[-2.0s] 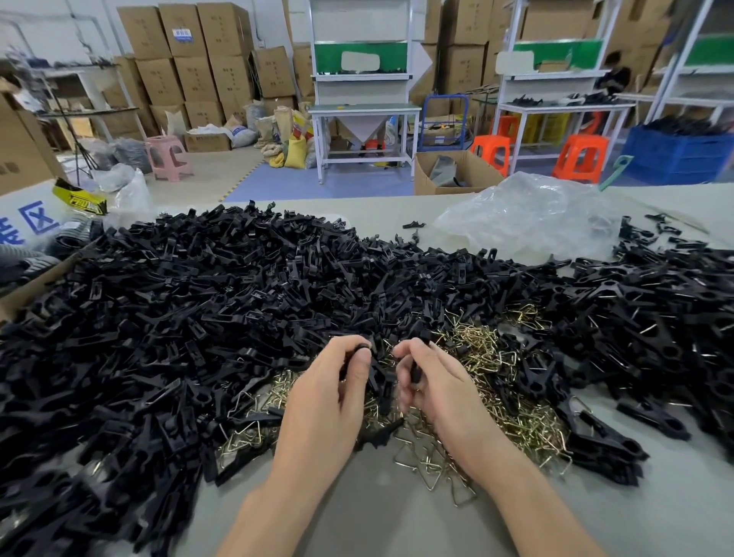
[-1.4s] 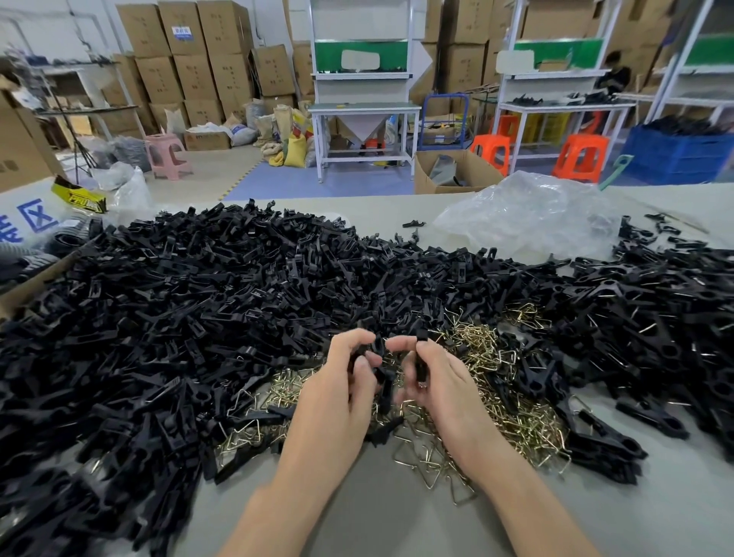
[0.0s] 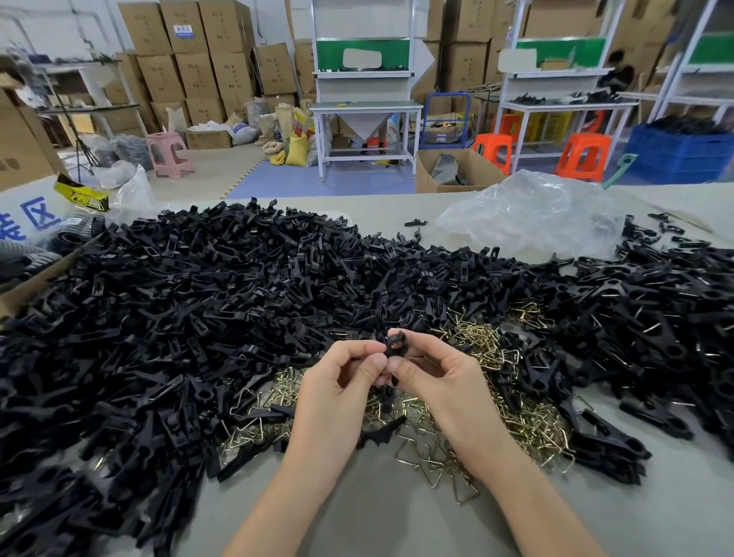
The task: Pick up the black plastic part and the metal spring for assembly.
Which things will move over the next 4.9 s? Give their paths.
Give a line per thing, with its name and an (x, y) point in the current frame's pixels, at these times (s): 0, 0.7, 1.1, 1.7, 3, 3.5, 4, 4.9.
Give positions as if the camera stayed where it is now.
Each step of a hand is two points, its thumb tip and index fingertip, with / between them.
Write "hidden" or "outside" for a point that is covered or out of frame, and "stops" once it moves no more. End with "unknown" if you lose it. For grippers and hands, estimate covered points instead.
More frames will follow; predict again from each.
black plastic clip half: (389, 348) (390, 357) (411, 348) (414, 342) (414, 340) (392, 351) (389, 356) (379, 398)
black plastic clip half: (399, 342) (399, 347) (415, 337) (417, 333) (416, 332) (394, 341) (391, 345) (381, 394)
left hand: (379, 359)/(384, 351) (393, 368)/(399, 343) (385, 370)/(382, 359) (422, 413)/(422, 384) (358, 352)/(362, 356) (367, 345)/(375, 355) (382, 356)/(384, 366) (402, 359)/(428, 403)
right hand: (387, 363)/(387, 332) (400, 358)/(395, 339) (420, 340)/(423, 329) (433, 333)/(433, 324) (412, 344)/(422, 333) (401, 355)/(406, 341) (400, 359)/(402, 344) (376, 385)/(367, 381)

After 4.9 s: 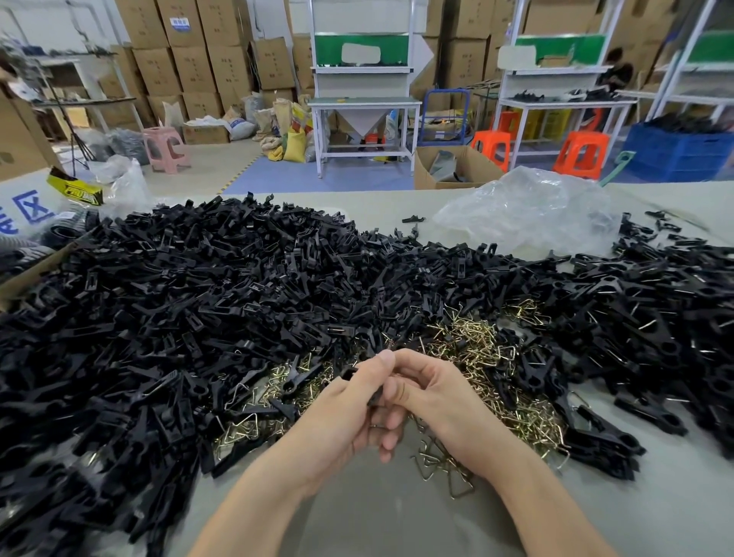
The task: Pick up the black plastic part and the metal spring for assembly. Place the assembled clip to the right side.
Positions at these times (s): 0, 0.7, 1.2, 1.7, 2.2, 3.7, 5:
left hand: (399, 355)/(424, 399) (376, 333)/(436, 390) (376, 343)/(420, 369) (322, 364)/(318, 324) (325, 360)/(320, 348) (305, 344)/(316, 329) (338, 332)/(352, 318)
right hand: (372, 381)/(363, 377) (374, 381)/(362, 363) (584, 195)/(534, 207) (395, 352)/(375, 335) (393, 354)/(382, 327) (397, 351)/(384, 324) (386, 340)/(374, 316)

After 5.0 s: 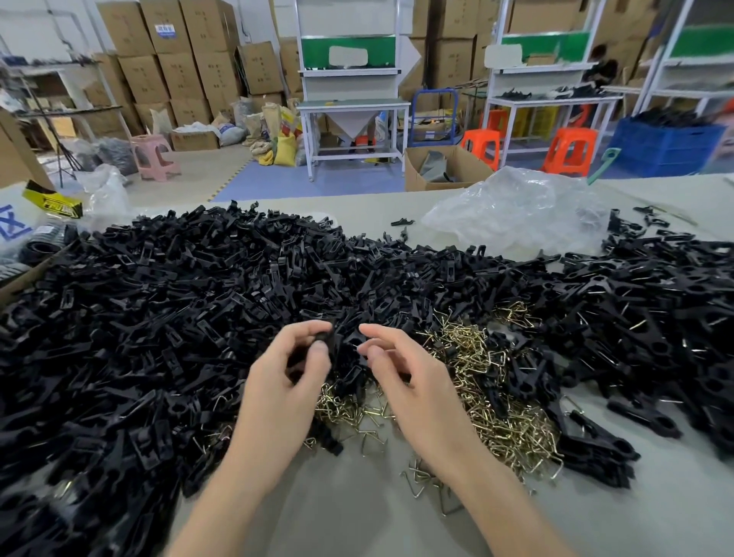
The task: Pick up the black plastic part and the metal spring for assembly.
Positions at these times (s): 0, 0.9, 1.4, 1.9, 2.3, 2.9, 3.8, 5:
black plastic clip half: (319, 342) (339, 346) (347, 347) (351, 348) (374, 339) (409, 326) (380, 346) (364, 373)
black plastic clip half: hidden (382, 338) (367, 347) (368, 349) (384, 340) (414, 320) (386, 343) (366, 364)
left hand: (320, 345)/(334, 330) (349, 352)/(361, 334) (349, 352)/(364, 330) (351, 356)/(356, 340) (350, 358)/(358, 328) (381, 411)/(385, 397) (355, 362)/(359, 351) (341, 349)/(348, 357)
right hand: (370, 351)/(358, 327) (375, 345)/(370, 319) (362, 358)/(354, 327) (361, 362)/(356, 331) (374, 359)/(367, 335) (399, 339)/(406, 317) (369, 368)/(376, 337) (358, 384)/(359, 352)

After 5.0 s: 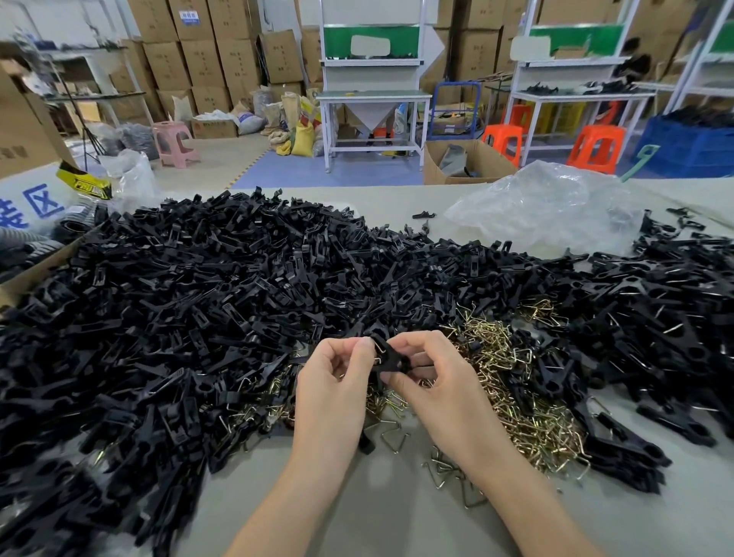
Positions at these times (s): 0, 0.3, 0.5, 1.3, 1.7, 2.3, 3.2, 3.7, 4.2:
black plastic clip half: (389, 364) (395, 362) (390, 367) (357, 380) (350, 368) (365, 378) (380, 402) (365, 378) (361, 368)
black plastic clip half: (365, 442) (365, 442) (365, 442) (362, 467) (339, 466) (350, 479) (350, 479) (350, 479) (351, 463)
left hand: (366, 339)/(373, 347) (374, 343)/(384, 354) (370, 347)/(379, 357) (404, 369)/(409, 386) (385, 348)/(397, 389) (403, 367)/(405, 400) (403, 354)/(431, 398) (414, 373)/(410, 415) (396, 355)/(406, 393)
right hand: (382, 375)/(386, 343) (391, 371)/(389, 344) (385, 376)/(381, 348) (361, 404)/(355, 384) (358, 414)/(348, 355) (366, 425)/(351, 367) (374, 410)/(373, 384) (385, 389)/(364, 367) (372, 393)/(362, 375)

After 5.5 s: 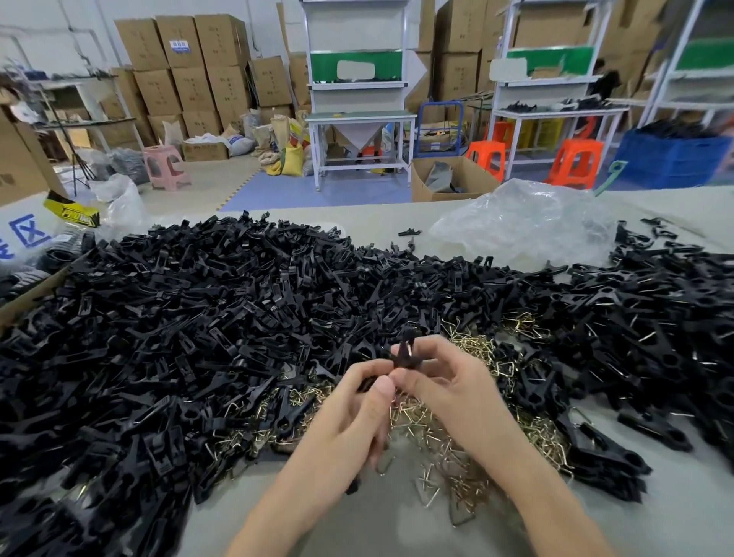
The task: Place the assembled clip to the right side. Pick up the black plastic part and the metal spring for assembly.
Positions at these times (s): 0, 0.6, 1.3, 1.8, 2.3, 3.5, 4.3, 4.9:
black plastic clip half: (352, 486) hidden hidden (359, 400) (350, 407) (355, 403) hidden hidden
black plastic clip half: hidden hidden hidden hidden hidden (394, 361) (395, 359) (438, 332)
black plastic clip half: hidden hidden hidden hidden hidden hidden (309, 336) (359, 405)
left hand: (392, 387)/(403, 369) (402, 425)/(392, 390) (332, 387)/(322, 373) (327, 353)/(316, 357) (307, 354)/(291, 311) (325, 375)/(331, 355) (313, 340)/(321, 324) (384, 402)/(354, 407)
right hand: (387, 375)/(391, 352) (388, 356)/(377, 317) (378, 383)/(373, 375) (362, 403)/(358, 384) (359, 404)/(346, 390) (388, 362)/(381, 327) (376, 362)/(370, 341) (428, 324)/(422, 312)

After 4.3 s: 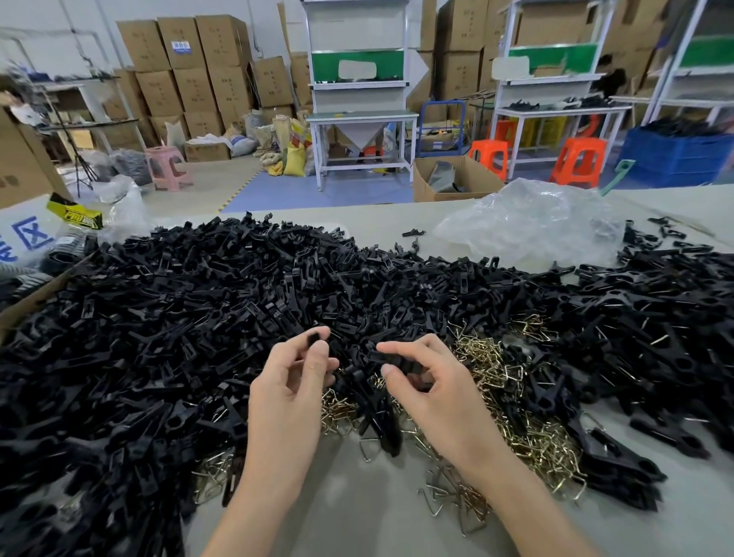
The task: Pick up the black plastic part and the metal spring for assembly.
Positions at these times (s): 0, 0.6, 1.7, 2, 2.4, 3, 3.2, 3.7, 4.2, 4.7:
black plastic clip half: (401, 363) (445, 336) (486, 333) (465, 335) (417, 354) (399, 373) (402, 374) (412, 366) (386, 368) (395, 371)
black plastic clip half: (314, 340) (364, 410) (358, 304) (423, 248) (326, 356) (369, 358) (378, 362) (348, 372) (373, 376) (375, 379)
assembled black clip: (382, 423) (391, 430) (398, 316) hidden hidden hidden hidden hidden hidden hidden
left hand: (318, 344)/(326, 328) (390, 407)/(360, 412) (379, 294)/(377, 281) (445, 235)/(440, 227) (335, 364)/(321, 321) (361, 374)/(367, 347) (373, 380)/(377, 368) (350, 374)/(358, 367) (375, 375)/(383, 378) (370, 376)/(369, 372)
right hand: (382, 366)/(376, 345) (435, 327)/(428, 315) (474, 322)/(471, 306) (454, 330)/(463, 322) (403, 358)/(399, 339) (393, 371)/(378, 358) (394, 372)/(380, 352) (411, 360)/(411, 324) (385, 380)/(367, 343) (393, 377)/(383, 353)

